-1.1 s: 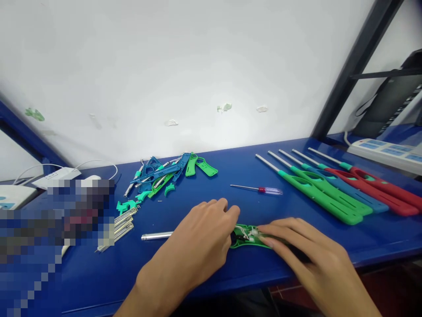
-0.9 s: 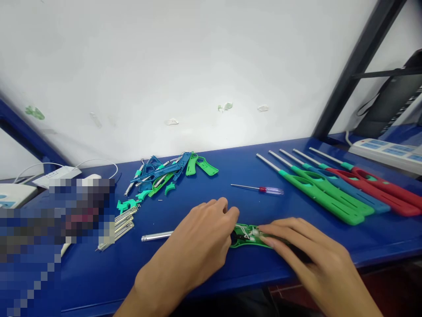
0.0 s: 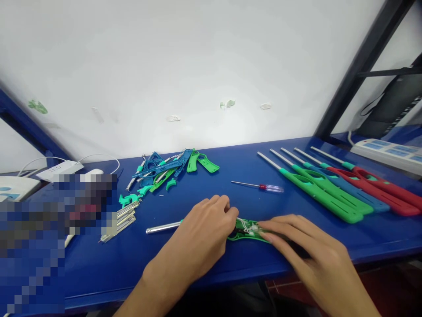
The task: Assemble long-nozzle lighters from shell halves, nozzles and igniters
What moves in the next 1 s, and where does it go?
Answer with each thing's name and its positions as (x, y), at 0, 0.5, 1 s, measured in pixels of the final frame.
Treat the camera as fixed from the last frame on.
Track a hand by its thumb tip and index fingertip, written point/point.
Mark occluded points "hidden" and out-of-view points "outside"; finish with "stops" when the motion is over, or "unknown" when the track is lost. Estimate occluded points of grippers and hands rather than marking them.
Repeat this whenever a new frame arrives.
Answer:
left hand: (217, 221)/(230, 229) (225, 217)/(236, 223) (220, 209)/(231, 209)

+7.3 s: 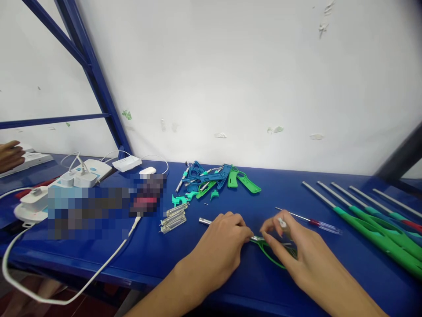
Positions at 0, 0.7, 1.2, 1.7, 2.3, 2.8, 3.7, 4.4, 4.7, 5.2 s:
open green lighter shell with metal nozzle: (278, 253) (274, 254) (275, 255) (275, 254) (276, 254) (293, 259) (298, 261) stops
clear plastic gas tank: (284, 226) (284, 241) (282, 243) (283, 239) (283, 240) (340, 249) (335, 252) (321, 255) stops
left hand: (242, 235)/(254, 244) (240, 237)/(251, 246) (246, 238)/(252, 245) (235, 242)/(253, 246) (254, 245)/(253, 248) (249, 240)/(253, 248) (283, 244)/(294, 255) (284, 245)/(298, 254) stops
right hand: (265, 229)/(272, 236) (264, 244)/(267, 250) (265, 244)/(264, 249) (266, 241)/(266, 247) (266, 241)/(266, 245) (306, 248)/(317, 257) (302, 249)/(318, 262) (322, 258)/(301, 240) (318, 260)/(300, 241) (319, 261)/(299, 243)

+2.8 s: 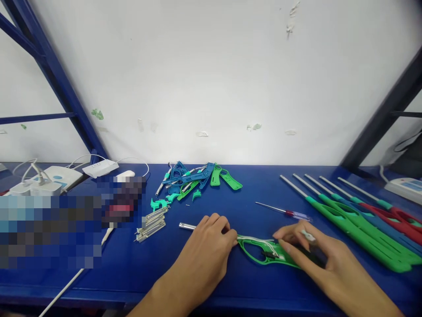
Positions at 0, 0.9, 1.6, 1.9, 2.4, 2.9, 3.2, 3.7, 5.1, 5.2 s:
open green lighter shell with metal nozzle: (270, 252) (275, 253) (277, 255) (275, 255) (275, 254) (275, 254) (275, 255) (275, 256) (278, 258) (278, 258)
clear plastic gas tank: (310, 237) (306, 240) (294, 245) (294, 246) (295, 247) (298, 247) (299, 247) (299, 248) stops
left hand: (230, 238)/(234, 245) (261, 238)/(272, 247) (262, 238)/(275, 246) (262, 241)/(275, 247) (263, 240)/(275, 245) (261, 242)/(274, 249) (261, 245)/(274, 249) (263, 244)/(274, 250) (263, 244)/(275, 255) (264, 245)/(275, 255)
right hand: (281, 239)/(291, 246) (278, 240)/(292, 251) (295, 247)/(278, 232) (292, 250)/(276, 233) (292, 250)/(276, 235) (292, 252)/(273, 234) (290, 253)/(271, 233) (289, 253)/(270, 234) (291, 255)/(275, 234) (290, 256)/(274, 233)

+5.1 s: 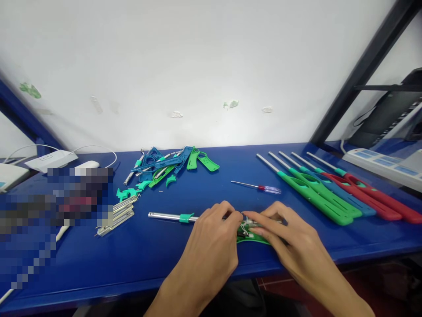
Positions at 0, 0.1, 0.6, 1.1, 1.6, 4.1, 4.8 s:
clear plastic gas tank: (265, 221) (265, 221) (264, 222) (261, 222) (263, 225) (256, 216) (256, 216)
teal plastic trigger: (122, 194) (122, 194) (122, 194) (122, 194) (122, 194) (122, 194) (102, 189)
left hand: (233, 221)/(244, 229) (233, 222)/(244, 229) (234, 222)/(244, 230) (241, 234)/(245, 217) (239, 235)/(247, 221) (104, 197)/(115, 193) (98, 190)/(103, 192)
right hand: (258, 227)/(242, 210) (257, 228)/(242, 210) (256, 227)/(239, 210) (256, 225)/(247, 221) (264, 227)/(254, 226) unknown

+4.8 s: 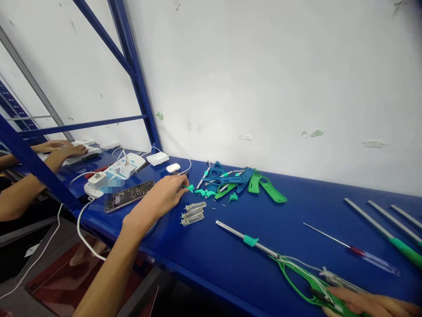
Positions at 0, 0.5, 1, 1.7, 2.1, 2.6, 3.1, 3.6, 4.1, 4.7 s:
open green lighter shell with metal nozzle: hidden (316, 288) (324, 292) (322, 289) (324, 291) (323, 293) (323, 294) stops
teal plastic trigger: (190, 188) (271, 246) (305, 271) (302, 273) (305, 277) (306, 283) (310, 285) stops
left hand: (188, 188)/(189, 191) (268, 248)/(269, 248) (297, 273)/(306, 279) (292, 256)/(304, 268) (293, 262)/(302, 267) (281, 257)/(305, 271) (282, 264)/(305, 277) (286, 261)/(304, 274) (279, 259)/(299, 273) (284, 260)/(301, 275)

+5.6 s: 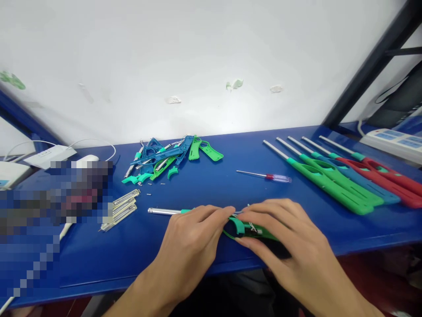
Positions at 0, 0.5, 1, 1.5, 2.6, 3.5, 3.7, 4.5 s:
teal plastic trigger: (238, 225) (226, 215) hidden hidden hidden hidden hidden hidden
left hand: (221, 218)/(236, 211) (216, 216)/(225, 211) (210, 214)/(223, 207) (205, 211)/(215, 219) (204, 212)/(217, 217) (204, 214)/(221, 216) (204, 213)/(223, 206) (194, 218)/(222, 217)
right hand: (242, 235)/(239, 221) (243, 225)/(234, 221) (245, 223)/(236, 220) (239, 221)/(235, 222) (241, 221)/(238, 222) stops

